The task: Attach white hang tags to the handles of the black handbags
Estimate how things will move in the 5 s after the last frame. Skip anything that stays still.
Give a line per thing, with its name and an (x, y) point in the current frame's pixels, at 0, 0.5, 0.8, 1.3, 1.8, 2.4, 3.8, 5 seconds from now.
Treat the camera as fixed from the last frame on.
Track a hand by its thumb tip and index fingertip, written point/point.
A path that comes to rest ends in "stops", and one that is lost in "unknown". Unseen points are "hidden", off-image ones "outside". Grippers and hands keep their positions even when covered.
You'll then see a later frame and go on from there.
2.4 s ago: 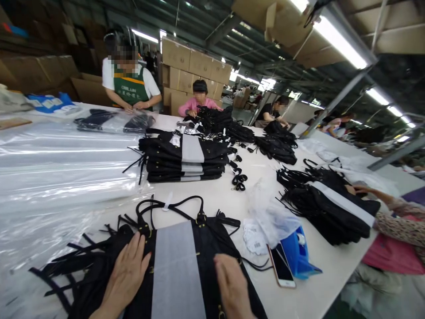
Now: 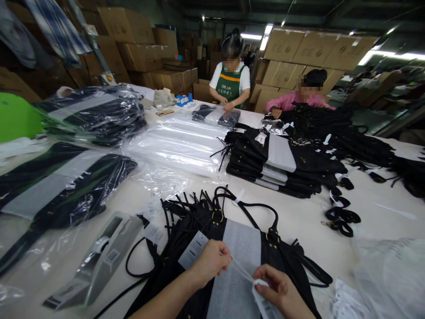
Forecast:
black handbag with paper band: (236, 275) (236, 275) (236, 275) (236, 275) (236, 275) (236, 275) (236, 275) (237, 264)
white hang tag in shiny sleeve: (266, 300) (232, 253) (238, 254) (246, 255) (245, 256) (245, 256) (222, 238) (231, 218)
left hand: (230, 259)/(230, 260) (213, 236)/(218, 235) (215, 209)/(216, 210) (215, 213)/(218, 211) (213, 217)/(222, 219) (215, 217)/(220, 220) (214, 213)/(213, 213) (216, 237)/(216, 231)
right hand: (253, 283)/(254, 279) (223, 239)/(220, 246) (228, 220)/(227, 230) (224, 218)/(223, 225) (223, 219)/(222, 225) (223, 217)/(220, 223) (222, 228)/(228, 224) (239, 218)/(240, 221)

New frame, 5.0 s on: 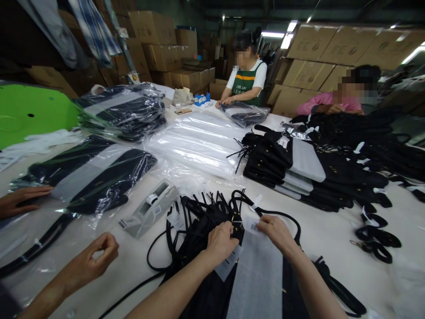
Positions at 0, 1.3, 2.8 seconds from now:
white hang tag in shiny sleeve: (251, 225) (229, 231) (211, 238)
left hand: (233, 242)/(233, 236) (226, 244)/(228, 238) (205, 238)/(210, 236)
right hand: (259, 226)/(261, 229) (227, 235)/(230, 238) (251, 255)/(247, 247)

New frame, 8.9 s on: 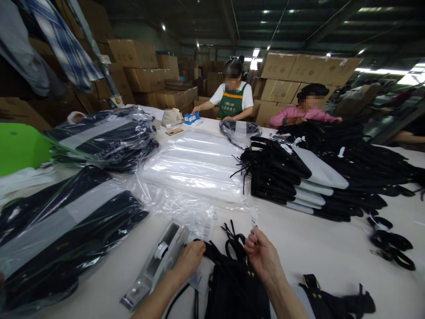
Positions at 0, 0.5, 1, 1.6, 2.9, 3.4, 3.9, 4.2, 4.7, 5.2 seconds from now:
black handbag with paper band: (279, 303) outside outside outside stops
white barcode hang tag: (254, 222) (307, 298) outside outside (268, 294) (264, 289) (265, 297) hidden hidden hidden
left hand: (202, 249)/(206, 256) outside/(276, 311) outside (237, 255)/(242, 254) (257, 269)/(255, 274) (258, 277)/(262, 285) (260, 282)/(264, 291) (261, 277)/(264, 290) (257, 275)/(258, 287) (256, 275)/(257, 288)
right hand: (254, 226)/(256, 236) outside outside (275, 290)/(269, 301) (268, 310)/(265, 288) (268, 291)/(260, 290) (273, 284)/(267, 290) (269, 277)/(265, 281) (267, 272)/(264, 281) (266, 273)/(263, 281)

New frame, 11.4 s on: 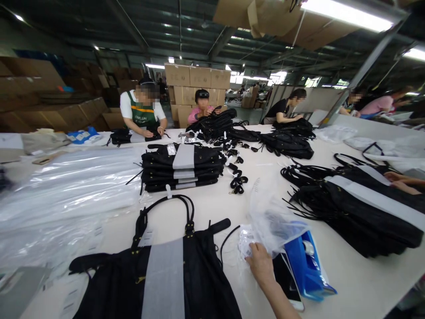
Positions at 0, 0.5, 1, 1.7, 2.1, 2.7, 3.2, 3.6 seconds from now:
white hang tag in shiny sleeve: (246, 244) (245, 246) (261, 289) outside outside outside (153, 286) hidden
right hand: (251, 257)/(249, 246) (251, 257)/(246, 243) (260, 295)/(248, 272) outside/(228, 303) outside/(205, 306) outside/(159, 292) (148, 282)/(153, 296) unknown

